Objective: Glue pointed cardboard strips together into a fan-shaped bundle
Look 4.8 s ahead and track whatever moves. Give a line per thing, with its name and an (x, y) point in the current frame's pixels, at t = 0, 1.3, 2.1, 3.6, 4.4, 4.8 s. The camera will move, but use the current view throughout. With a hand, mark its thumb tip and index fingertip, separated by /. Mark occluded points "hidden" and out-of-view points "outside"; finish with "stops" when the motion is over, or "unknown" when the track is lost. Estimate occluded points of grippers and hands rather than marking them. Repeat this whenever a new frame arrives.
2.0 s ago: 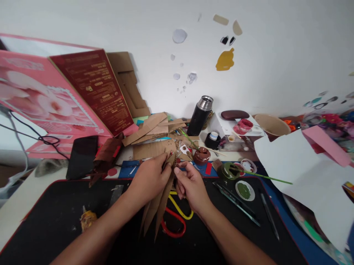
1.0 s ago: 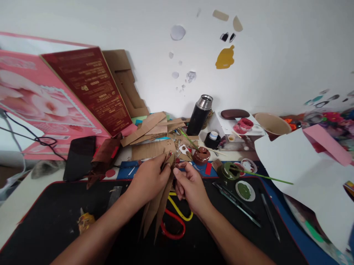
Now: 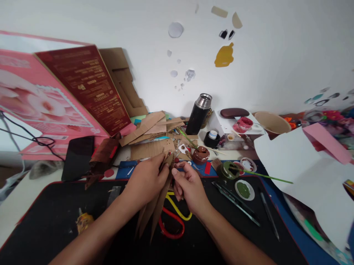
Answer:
bundle of pointed cardboard strips: (158, 199) (154, 198) (153, 200) (115, 206) (121, 210) (154, 188)
left hand: (166, 165)/(165, 171) (164, 163)/(162, 169) (165, 164)/(163, 171) (136, 139)/(145, 157) (145, 157)/(150, 165) (165, 150)/(160, 159)
right hand: (173, 168)/(174, 171) (172, 167)/(171, 172) (172, 168)/(172, 173) (165, 175)/(163, 182) (155, 185)/(157, 191) (156, 183)/(158, 188)

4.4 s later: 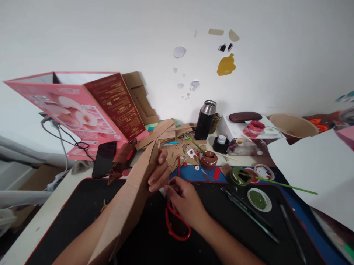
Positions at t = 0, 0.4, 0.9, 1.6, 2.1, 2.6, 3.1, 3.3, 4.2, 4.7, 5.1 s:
bundle of pointed cardboard strips: (132, 197) (161, 185) (163, 186) (163, 183) (161, 186) (163, 186) (165, 195) (165, 198) (155, 196) stops
left hand: (152, 155)/(157, 164) (170, 151)/(167, 161) (171, 153)/(167, 162) (166, 156)/(165, 150) (169, 160)/(170, 156) (168, 161)/(170, 152) (173, 167)/(172, 159) (171, 175)/(170, 157) (162, 172)/(160, 171) (162, 168)/(161, 169) (165, 168)/(162, 169)
right hand: (162, 184)/(165, 191) (164, 182)/(166, 188) (172, 176)/(170, 178) (171, 177)/(170, 182) (169, 178)/(170, 185) (170, 177)/(169, 179) (165, 180)/(172, 188) (167, 177)/(171, 188) (170, 181)/(169, 184) (173, 176)/(173, 175) (174, 174)/(175, 176)

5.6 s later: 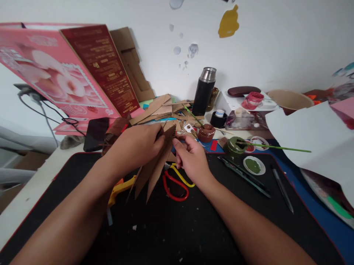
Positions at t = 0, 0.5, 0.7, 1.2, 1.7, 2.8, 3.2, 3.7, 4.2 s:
bundle of pointed cardboard strips: (155, 162) (157, 162) (157, 161) (155, 164) (153, 165) (150, 168) (146, 174) (149, 170) (148, 173)
left hand: (162, 133)/(158, 137) (164, 133)/(160, 136) (164, 134)/(160, 136) (164, 134)/(161, 137) (165, 136)/(163, 139) (167, 141)/(167, 143) (163, 141)/(165, 138) (166, 136)/(164, 142) (165, 140)/(164, 143)
right hand: (171, 138)/(172, 142) (173, 136)/(175, 141) (173, 136)/(176, 141) (171, 138)/(176, 143) (170, 141)/(175, 144) (162, 147)/(176, 146) stops

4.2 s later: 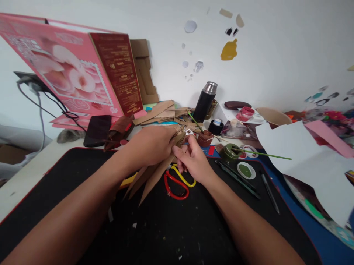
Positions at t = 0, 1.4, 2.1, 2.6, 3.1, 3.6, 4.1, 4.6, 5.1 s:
bundle of pointed cardboard strips: (154, 169) (157, 165) (162, 163) (163, 166) (162, 164) (162, 167) (167, 163) (166, 166) (169, 164)
left hand: (171, 140)/(169, 143) (175, 137)/(174, 140) (174, 132)/(170, 139) (174, 136)/(170, 139) (173, 134)/(170, 140) (177, 137)/(175, 140) (176, 133)/(170, 138) stops
right hand: (170, 147)/(181, 146) (174, 143)/(184, 143) (176, 142)/(185, 142) (174, 142)/(185, 143) (173, 143)/(183, 143) (176, 140)/(185, 141) stops

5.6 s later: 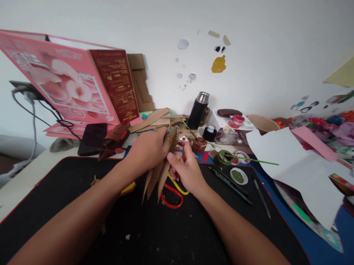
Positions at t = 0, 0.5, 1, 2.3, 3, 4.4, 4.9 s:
bundle of pointed cardboard strips: (159, 169) (158, 167) (158, 166) (161, 168) (162, 170) (159, 166) (160, 160)
left hand: (166, 138)/(165, 141) (165, 134)/(164, 140) (164, 135)/(161, 141) (168, 138)/(164, 143) (169, 140)/(167, 145) (170, 139)/(166, 143) (175, 136)/(167, 141)
right hand: (167, 152)/(173, 147) (168, 151)/(170, 144) (168, 151)/(168, 148) (176, 145)/(172, 144) (173, 147)/(172, 144) (170, 147)/(167, 152) (171, 147)/(168, 155)

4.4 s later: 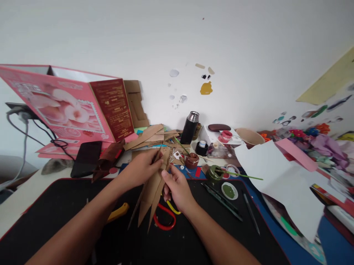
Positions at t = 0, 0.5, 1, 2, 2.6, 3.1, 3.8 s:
bundle of pointed cardboard strips: (152, 188) (153, 182) (157, 178) (148, 187) (109, 151) (55, 139) (64, 141)
yellow hot glue gun: (115, 214) (115, 214) (115, 214) (115, 214) (115, 214) (94, 223) (94, 214)
left hand: (163, 160)/(159, 162) (167, 157)/(161, 161) (162, 154)/(161, 155) (165, 160)/(161, 166) (120, 129)/(122, 130) (66, 117)/(75, 110) (79, 121)/(84, 124)
right hand: (162, 170)/(161, 171) (163, 169)/(162, 175) (168, 164)/(166, 175) (170, 162)/(167, 170) (129, 207)/(129, 201) (105, 231)/(109, 209) (98, 227)/(107, 215)

